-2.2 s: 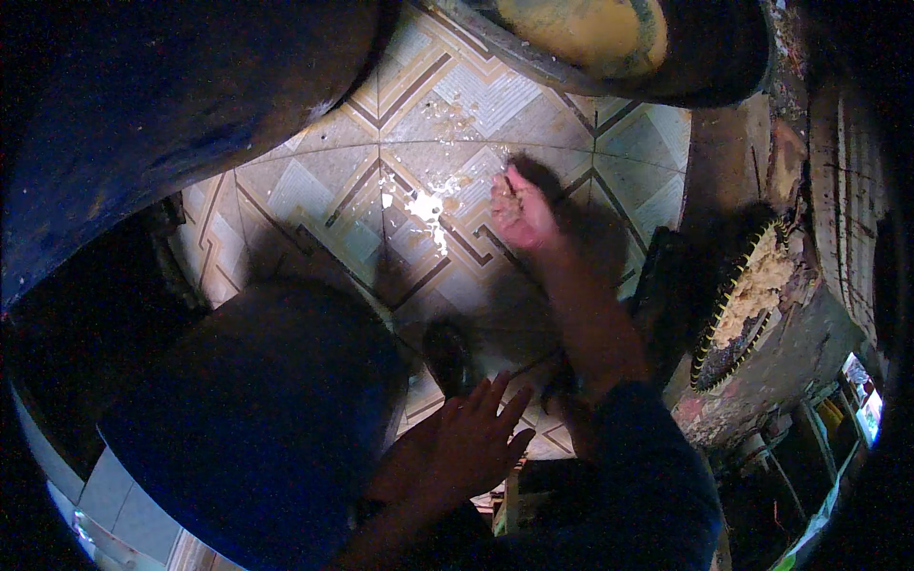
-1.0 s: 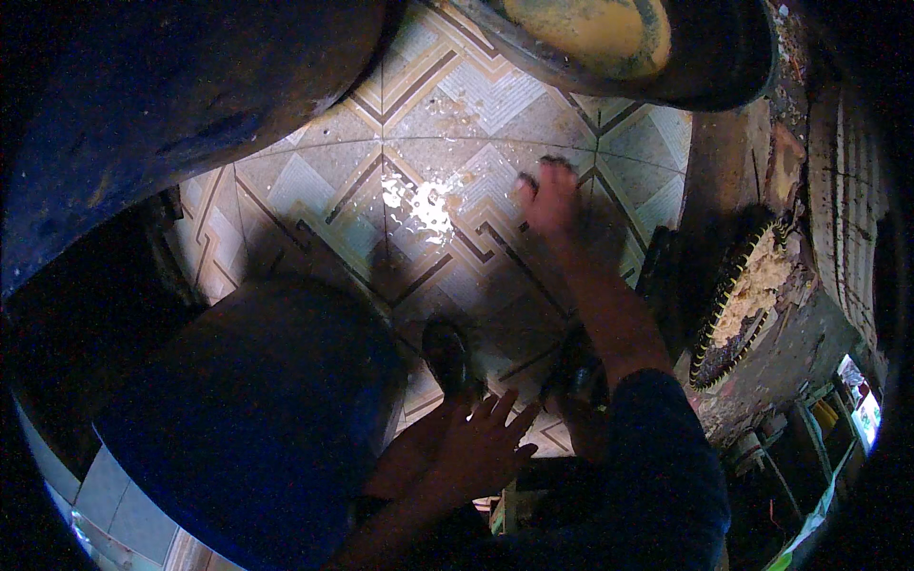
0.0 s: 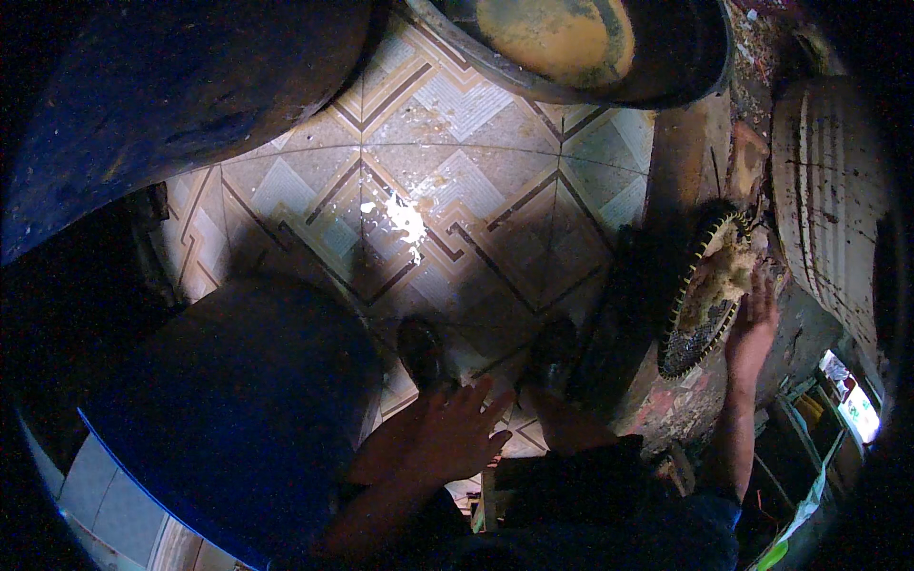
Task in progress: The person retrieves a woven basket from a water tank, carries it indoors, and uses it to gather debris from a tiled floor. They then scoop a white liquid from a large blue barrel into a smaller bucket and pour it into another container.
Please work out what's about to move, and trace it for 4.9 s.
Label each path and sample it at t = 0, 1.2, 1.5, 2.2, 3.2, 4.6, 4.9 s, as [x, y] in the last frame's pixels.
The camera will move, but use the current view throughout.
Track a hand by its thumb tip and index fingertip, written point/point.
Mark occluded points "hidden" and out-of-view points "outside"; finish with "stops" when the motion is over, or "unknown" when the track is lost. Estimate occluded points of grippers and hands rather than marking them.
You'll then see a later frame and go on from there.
right hand: [747, 290]/[762, 276] [386, 299]/[370, 268] [391, 234]/[394, 198] [406, 179]/[419, 144] [498, 183]/[506, 155] [603, 216]/[594, 227] [751, 263]/[731, 292]

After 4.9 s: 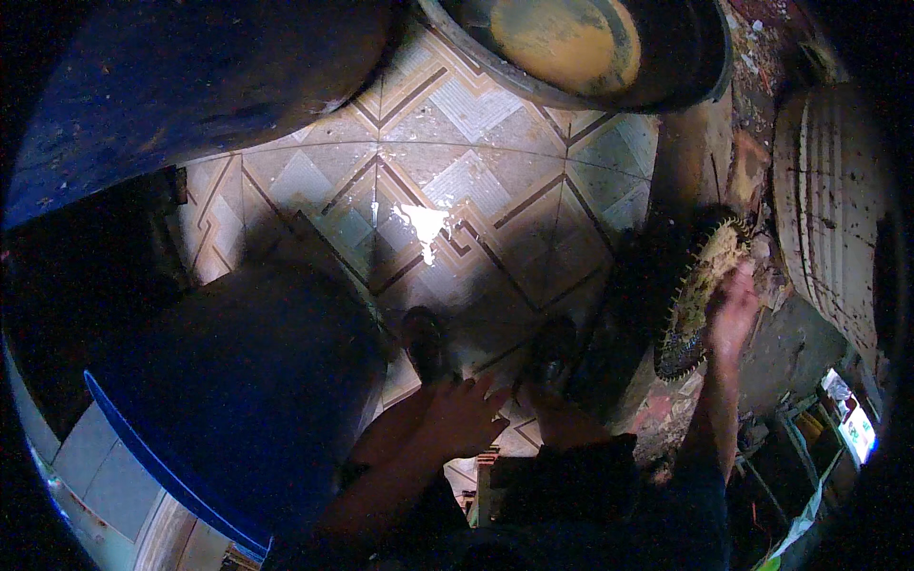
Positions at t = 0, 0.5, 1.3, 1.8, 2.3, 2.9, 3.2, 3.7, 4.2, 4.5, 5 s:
round woven basket with food scraps: [701, 297] [701, 297] [676, 284] [658, 323] [673, 338] [716, 411] [700, 416] [709, 422] [723, 436] [710, 452] [714, 459]
left hand: [504, 421]/[504, 390] [475, 422]/[477, 395] [452, 474]/[469, 451] [471, 454]/[469, 416] [635, 342]/[637, 295] [699, 393]/[713, 354] [643, 415]/[651, 385] [579, 394]/[572, 363] [555, 394]/[550, 362] [544, 392]/[537, 360] [486, 442]/[468, 401]
right hand: [746, 264]/[726, 292] [787, 347]/[780, 352] [644, 358]/[645, 348] [621, 389]/[622, 380] [623, 394]/[621, 381] [659, 441]/[657, 440] [670, 444]/[664, 450] [698, 396]/[688, 383] [697, 441]/[693, 440] [685, 458]/[679, 456] [638, 440]/[635, 442]

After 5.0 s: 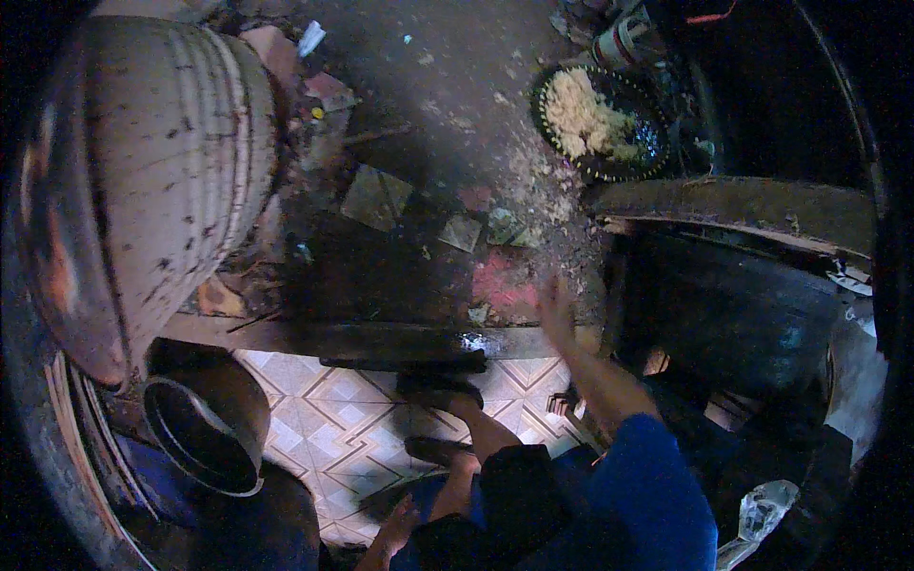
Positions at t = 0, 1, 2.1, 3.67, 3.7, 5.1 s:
left hand: [417, 512]/[409, 499] outside unknown
right hand: [540, 291]/[553, 278] [411, 527]/[415, 494] unknown

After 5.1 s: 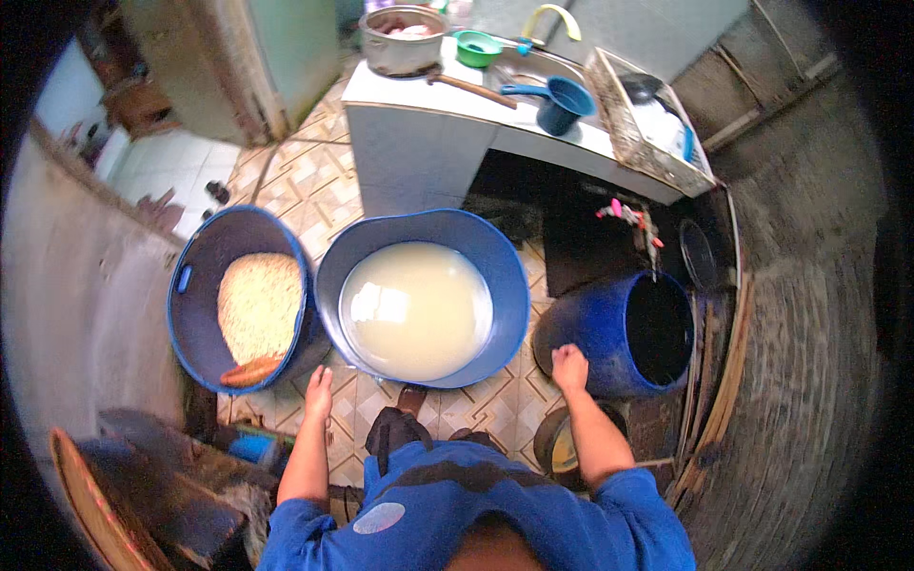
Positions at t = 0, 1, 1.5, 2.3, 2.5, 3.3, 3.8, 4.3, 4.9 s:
small black bucket with wire handle: [694, 254] [694, 254] [685, 256] [602, 266] [475, 297] [435, 303] [412, 313] [404, 306] [484, 296]
left hand: [329, 369]/[322, 366] [308, 372]/[318, 392] [318, 444]/[310, 449] [351, 367]/[325, 377] [353, 354]/[328, 367] [361, 354]/[342, 357] [363, 354]/[345, 357] [359, 354]/[341, 357] [349, 347]/[316, 356]
right hand: [560, 355]/[561, 352] [696, 296]/[688, 299] [681, 284]/[680, 287] [652, 303]/[651, 296] [533, 298]/[532, 297] [449, 319]/[457, 312] [434, 317]/[444, 308] [419, 321]/[423, 324] [498, 337]/[504, 353]

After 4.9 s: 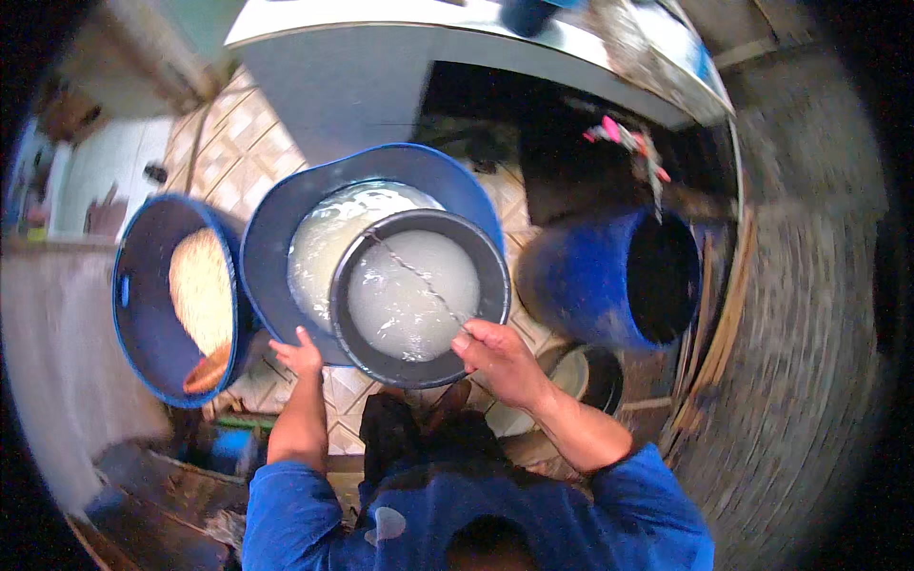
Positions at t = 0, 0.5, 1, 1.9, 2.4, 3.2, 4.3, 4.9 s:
small black bucket with wire handle: [418, 298] [637, 451] [622, 475] [677, 467] [724, 479] [400, 291] [390, 244] [354, 255]
left hand: [299, 327]/[268, 342] [456, 382]/[451, 386] [585, 441]/[586, 434] [664, 481]/[671, 473] [667, 502]/[674, 501] [285, 318]/[265, 316] [301, 324]/[271, 329] [302, 324]/[272, 327]
right hand: [451, 342]/[463, 358] [594, 459]/[577, 465] [636, 468]/[616, 477] [646, 480]/[635, 480] [640, 483]/[637, 463] [486, 296]/[500, 264] [415, 282]/[423, 248] [388, 279]/[399, 243]

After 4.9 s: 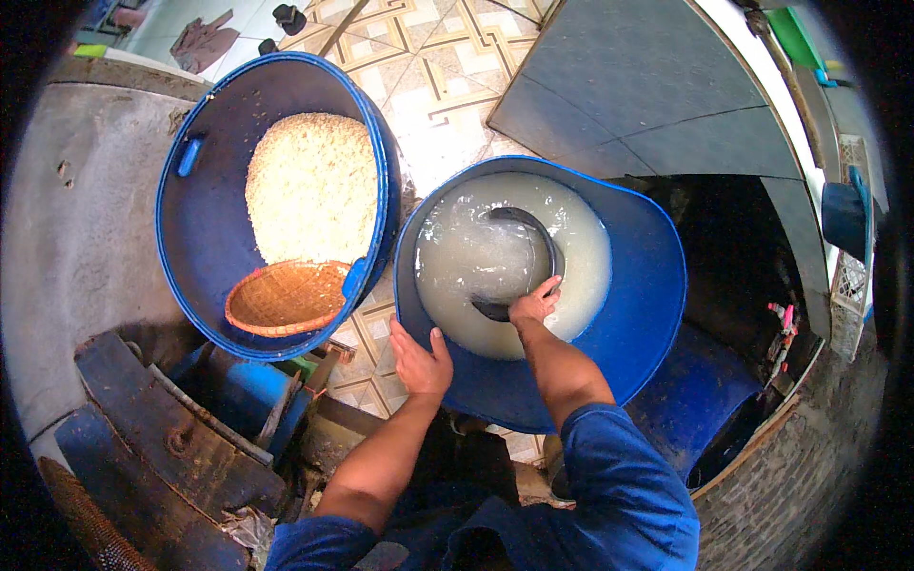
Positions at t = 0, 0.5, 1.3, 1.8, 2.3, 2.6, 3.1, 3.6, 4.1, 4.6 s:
small black bucket with wire handle: [517, 264] [526, 288] outside [610, 570] outside outside outside [638, 481] [569, 321] [562, 298]
left hand: [434, 331]/[392, 315] [430, 322]/[389, 309] [531, 440]/[534, 440] [613, 556]/[616, 555] outside outside outside [608, 495]/[610, 479] [427, 311]/[385, 301] [420, 323]/[393, 315]
right hand: [527, 299]/[562, 273] [540, 307]/[536, 312] outside outside outside outside outside/[626, 570] [650, 514]/[663, 493] [607, 351]/[632, 340] [578, 324]/[602, 316]

